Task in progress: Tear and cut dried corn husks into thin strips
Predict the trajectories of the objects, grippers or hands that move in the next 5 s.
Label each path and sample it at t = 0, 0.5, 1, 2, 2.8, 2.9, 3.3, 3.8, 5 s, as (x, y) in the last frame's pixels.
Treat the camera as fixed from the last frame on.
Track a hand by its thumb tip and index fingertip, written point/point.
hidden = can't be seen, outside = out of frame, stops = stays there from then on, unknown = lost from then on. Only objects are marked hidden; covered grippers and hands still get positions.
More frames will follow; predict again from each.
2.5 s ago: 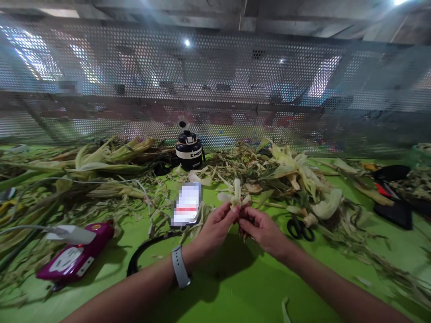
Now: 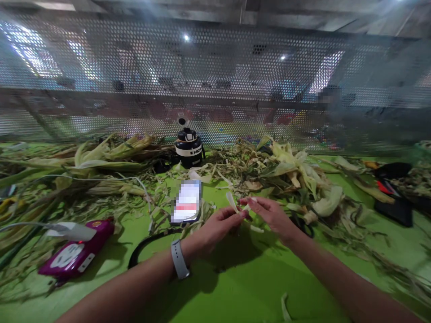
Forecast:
small bunch of pale corn husk strips: (243, 212) (247, 225) (250, 249) (245, 218) (243, 208) (240, 206) (237, 201) (235, 199) (238, 204)
left hand: (249, 214)/(247, 220) (259, 232)/(255, 242) unknown
right hand: (248, 200)/(242, 209) (242, 213)/(239, 212) (236, 233)/(229, 236) (250, 203)/(264, 218) (251, 198)/(260, 212) (255, 194)/(262, 209) (236, 222)/(236, 229) (235, 228)/(242, 240) (243, 210)/(251, 224)

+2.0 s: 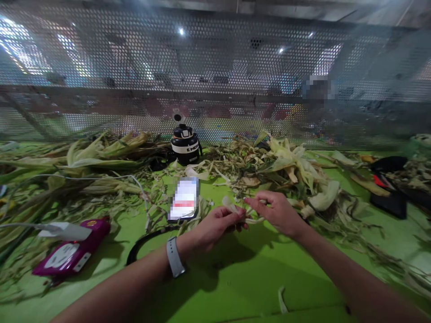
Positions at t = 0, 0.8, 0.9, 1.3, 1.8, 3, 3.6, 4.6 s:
small bunch of pale corn husk strips: (242, 214) (240, 204) (237, 202) (234, 197) (231, 195) (235, 200) (242, 206) (242, 214)
left hand: (246, 213)/(246, 218) (245, 210)/(247, 210) (241, 206)/(245, 204) (241, 203)/(246, 199) (236, 197)/(241, 196) (237, 198)/(235, 207) (244, 208)/(243, 216) (238, 220)/(237, 213)
right hand: (247, 199)/(261, 213) (248, 194)/(257, 207) (252, 189)/(259, 205) (233, 218)/(233, 225) (232, 224)/(240, 236) (240, 206)/(249, 219) (246, 197)/(253, 215) (259, 188)/(250, 194)

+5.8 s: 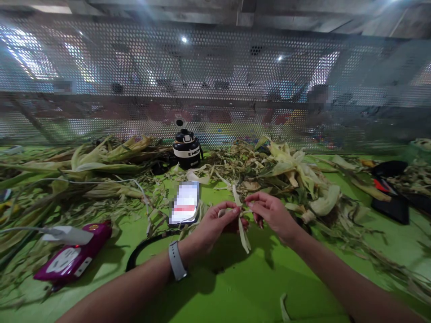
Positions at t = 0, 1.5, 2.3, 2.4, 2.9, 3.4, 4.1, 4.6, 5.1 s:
small bunch of pale corn husk strips: (240, 211) (235, 205) (232, 204) (233, 204) (234, 205) (236, 207) (234, 203) (235, 211) (236, 210)
left hand: (239, 211)/(238, 211) (241, 208)/(236, 212) (236, 204)/(234, 203) (236, 205)/(234, 202) (241, 214)/(239, 213) (242, 216)/(243, 210) (238, 208)/(231, 201) (235, 218)/(234, 212) (234, 215)/(236, 200)
right hand: (246, 204)/(245, 204) (247, 207)/(242, 196) (239, 220)/(235, 219) (238, 221)/(236, 223) (240, 215)/(240, 214) (239, 209)/(244, 213) (240, 208)/(240, 206) (244, 214)/(237, 215) (240, 212)/(240, 217)

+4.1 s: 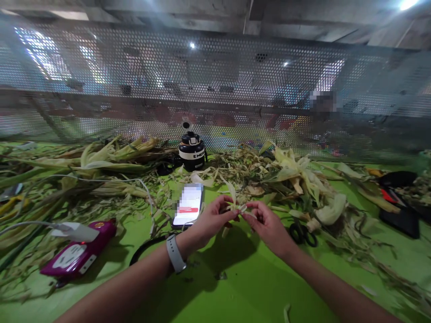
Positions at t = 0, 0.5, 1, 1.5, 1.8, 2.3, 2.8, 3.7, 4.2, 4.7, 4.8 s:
small bunch of pale corn husk strips: (238, 207) (239, 216) (240, 214) (242, 212) (244, 212) (241, 209) (239, 210) (241, 211) stops
left hand: (242, 213)/(235, 206) (239, 223)/(237, 216) (238, 220)/(240, 205) (245, 214)/(243, 210) (245, 214)/(243, 209) (244, 213)/(239, 206) (242, 214)/(241, 213) (245, 214)/(239, 213) (249, 219)/(239, 213) stops
right hand: (243, 213)/(244, 211) (248, 219)/(241, 219) (244, 217)/(243, 222) (247, 213)/(246, 216) (248, 212)/(248, 217) (246, 209)/(247, 209) (248, 216)/(243, 218) (249, 213)/(248, 209) (246, 216)/(250, 206) stops

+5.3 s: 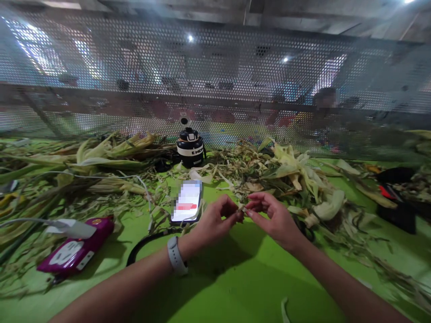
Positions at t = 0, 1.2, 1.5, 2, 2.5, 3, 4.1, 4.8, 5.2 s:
small bunch of pale corn husk strips: (242, 209) (245, 218) (244, 220) (245, 228) (244, 218) (239, 210) (239, 201) (238, 203) (243, 215)
left hand: (245, 215)/(237, 215) (248, 226)/(245, 220) (246, 217)/(248, 227) (253, 228)/(249, 241) (251, 220)/(246, 230) (241, 205)/(241, 216) (240, 208)/(239, 204) (242, 206)/(242, 205) (242, 219)/(248, 219)
right hand: (247, 212)/(247, 200) (243, 212)/(247, 217) (241, 213)/(244, 215) (243, 210)/(246, 217) (247, 206)/(255, 220) (244, 212)/(251, 226) (239, 216)/(238, 224) (239, 221)/(244, 235) (252, 211)/(250, 216)

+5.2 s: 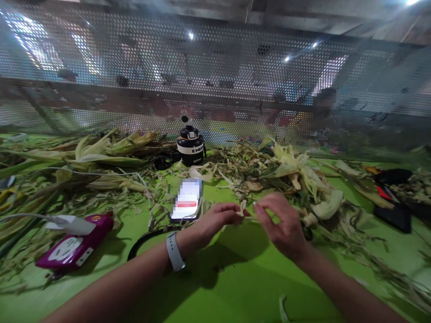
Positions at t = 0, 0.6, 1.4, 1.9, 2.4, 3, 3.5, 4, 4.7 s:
small bunch of pale corn husk strips: (243, 214) (247, 231) (244, 217) (245, 219) (240, 206) stops
left hand: (242, 217)/(248, 217) (252, 231)/(252, 234) (248, 211)/(246, 226) (251, 217)/(248, 228) (244, 207)/(241, 216) (242, 207)/(243, 203) (242, 206)/(243, 203) (239, 201)/(240, 201) (243, 207)/(243, 211)
right hand: (251, 209)/(249, 215) (244, 214)/(236, 214) (246, 206)/(256, 221) (249, 199)/(258, 216) (244, 208)/(252, 224) (235, 217)/(238, 231) (235, 224)/(243, 237) (238, 222)/(248, 239) (243, 209)/(245, 224)

